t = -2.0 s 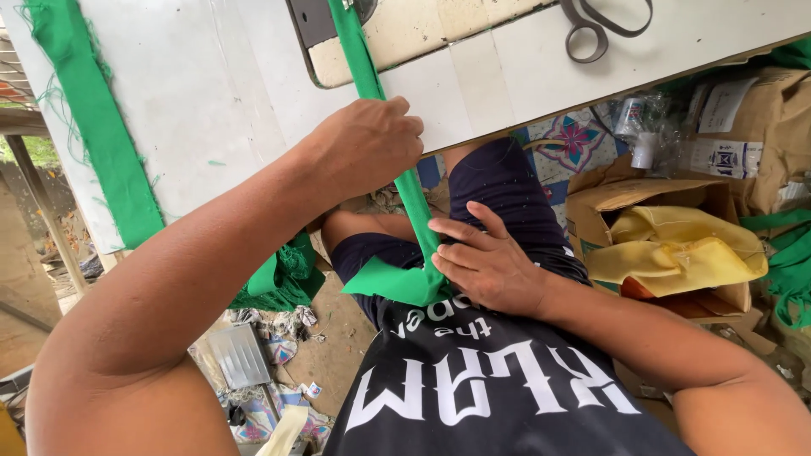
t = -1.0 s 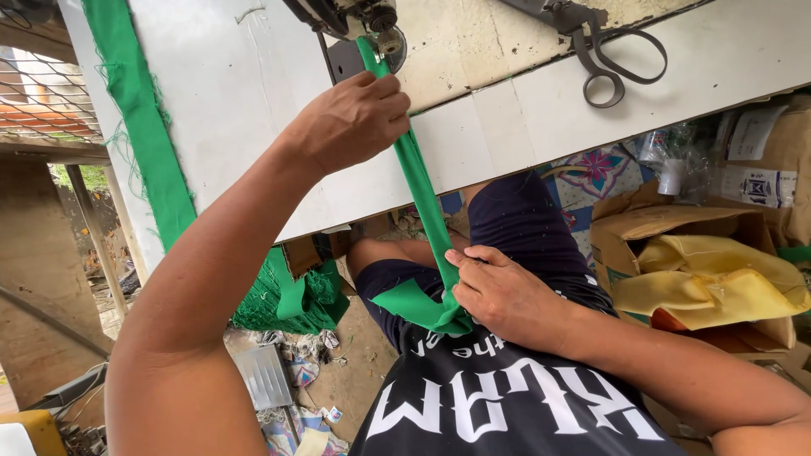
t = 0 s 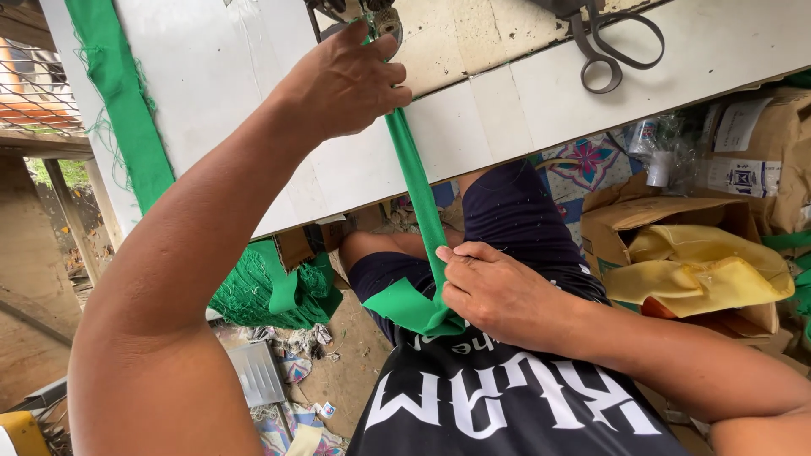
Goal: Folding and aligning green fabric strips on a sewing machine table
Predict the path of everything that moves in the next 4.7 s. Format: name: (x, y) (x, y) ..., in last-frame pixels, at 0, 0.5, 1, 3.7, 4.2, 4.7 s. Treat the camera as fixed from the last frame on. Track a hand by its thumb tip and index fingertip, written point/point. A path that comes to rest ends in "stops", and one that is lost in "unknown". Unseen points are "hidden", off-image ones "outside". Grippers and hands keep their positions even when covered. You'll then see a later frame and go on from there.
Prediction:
folded green fabric strip: (416, 181) (412, 179) (411, 186) (367, 155) hidden hidden
left hand: (377, 97)/(382, 99) (394, 109)/(391, 89) (396, 138)/(383, 101) unknown
right hand: (450, 277)/(465, 296) (451, 278)/(459, 297) (446, 279)/(452, 290) (387, 103)/(381, 104) unknown

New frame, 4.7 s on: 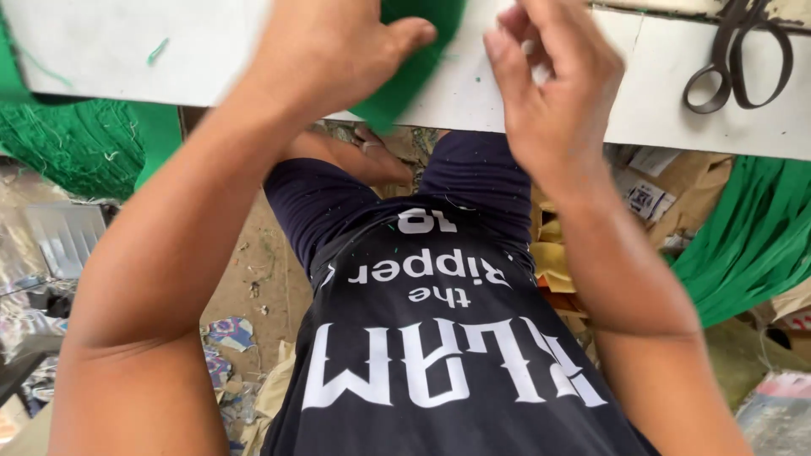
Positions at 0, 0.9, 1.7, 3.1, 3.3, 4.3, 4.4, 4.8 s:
folded green fabric strip: hidden (482, 39) outside (467, 21) (468, 15) (460, 21) (459, 16) (456, 28)
right hand: (497, 22)/(512, 13) (508, 135)/(473, 159) (477, 147)/(473, 158) (456, 169)/(467, 177) (452, 171)/(463, 176) (458, 192)/(454, 193) (459, 188)/(449, 192) (447, 152)/(429, 130)

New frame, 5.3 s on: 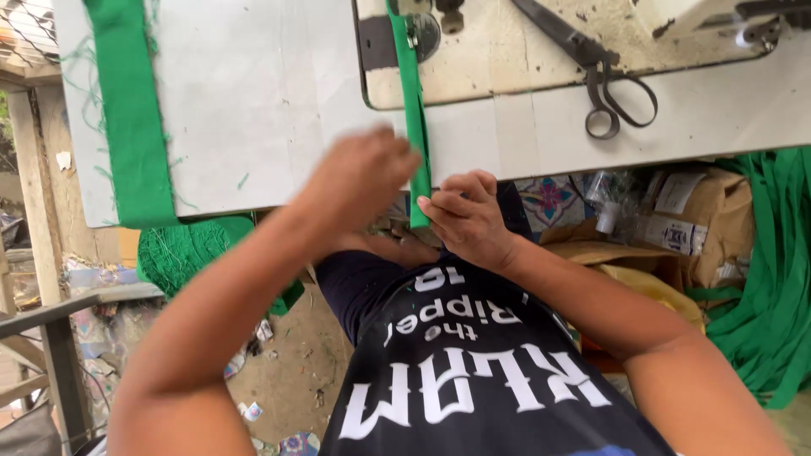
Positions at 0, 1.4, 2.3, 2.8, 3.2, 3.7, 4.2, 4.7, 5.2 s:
folded green fabric strip: (414, 120) (426, 136) (424, 122) (424, 128) (417, 141) (407, 103) (408, 85) stops
left hand: (421, 231)/(406, 178) (415, 107)/(421, 95) (417, 106)/(417, 102) (430, 149)/(424, 116) (420, 156)/(423, 121) (410, 119)/(414, 83) (411, 103)/(412, 73) (407, 104)/(412, 96) (402, 144)/(419, 129)
right hand: (422, 210)/(422, 209) (441, 207)/(435, 205) (441, 204)/(435, 196) (434, 213)/(429, 206) (423, 212)/(417, 205) (413, 172)/(404, 162) (412, 144)/(406, 139) (418, 140)/(415, 139) (424, 150)/(420, 150)

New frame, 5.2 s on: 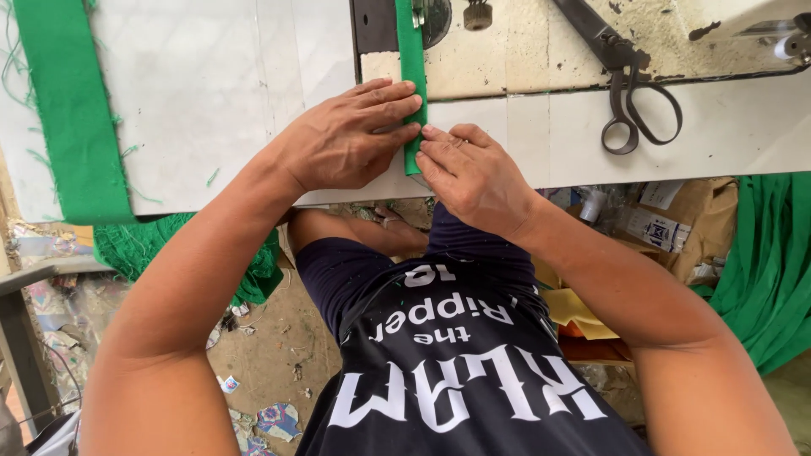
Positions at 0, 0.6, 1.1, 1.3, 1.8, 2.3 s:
folded green fabric strip: (412, 73) (411, 57) (405, 54) (406, 41) (402, 27) outside
left hand: (399, 144)/(420, 128) (395, 88)/(418, 75) (390, 116)/(410, 100) (393, 97)/(410, 81) (389, 62)/(393, 54) (304, 27)/outside
right hand: (426, 157)/(421, 155) (417, 96)/(416, 101) (409, 147)/(417, 111) (407, 124)/(420, 90) (404, 97)/(415, 60) (439, 79)/(447, 75)

